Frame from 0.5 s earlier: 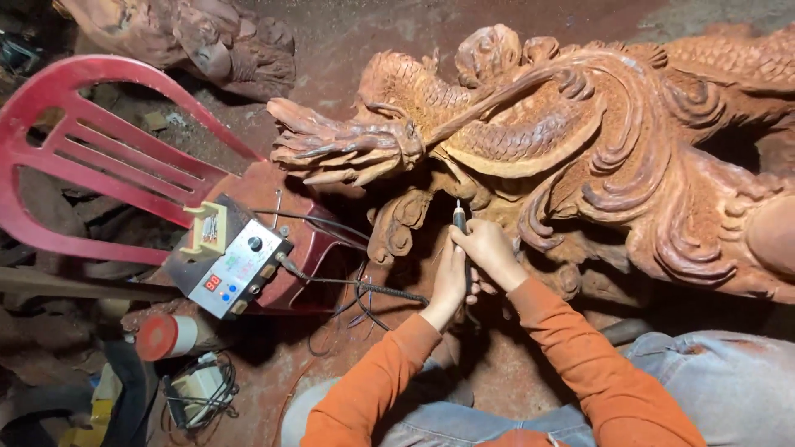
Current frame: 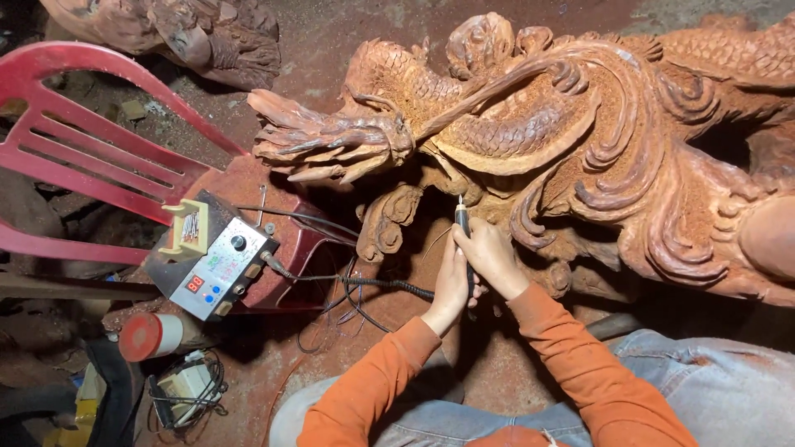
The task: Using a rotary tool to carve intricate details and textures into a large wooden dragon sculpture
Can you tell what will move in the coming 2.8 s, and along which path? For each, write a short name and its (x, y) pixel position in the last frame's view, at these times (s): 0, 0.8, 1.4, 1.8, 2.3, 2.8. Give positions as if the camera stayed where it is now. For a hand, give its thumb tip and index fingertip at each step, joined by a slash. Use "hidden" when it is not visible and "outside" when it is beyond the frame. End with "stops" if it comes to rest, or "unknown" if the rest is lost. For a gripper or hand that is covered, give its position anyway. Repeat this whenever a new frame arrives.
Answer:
left hand: (459, 246)/(454, 228) (460, 240)/(458, 216) (454, 242)/(455, 217) (451, 242)/(453, 216) (445, 245)/(449, 218) (440, 243)/(444, 219)
right hand: (450, 228)/(466, 244) (460, 203)/(455, 225) (458, 204)/(452, 225) (457, 206)/(452, 226) (457, 210)/(450, 230) (454, 211)/(447, 230)

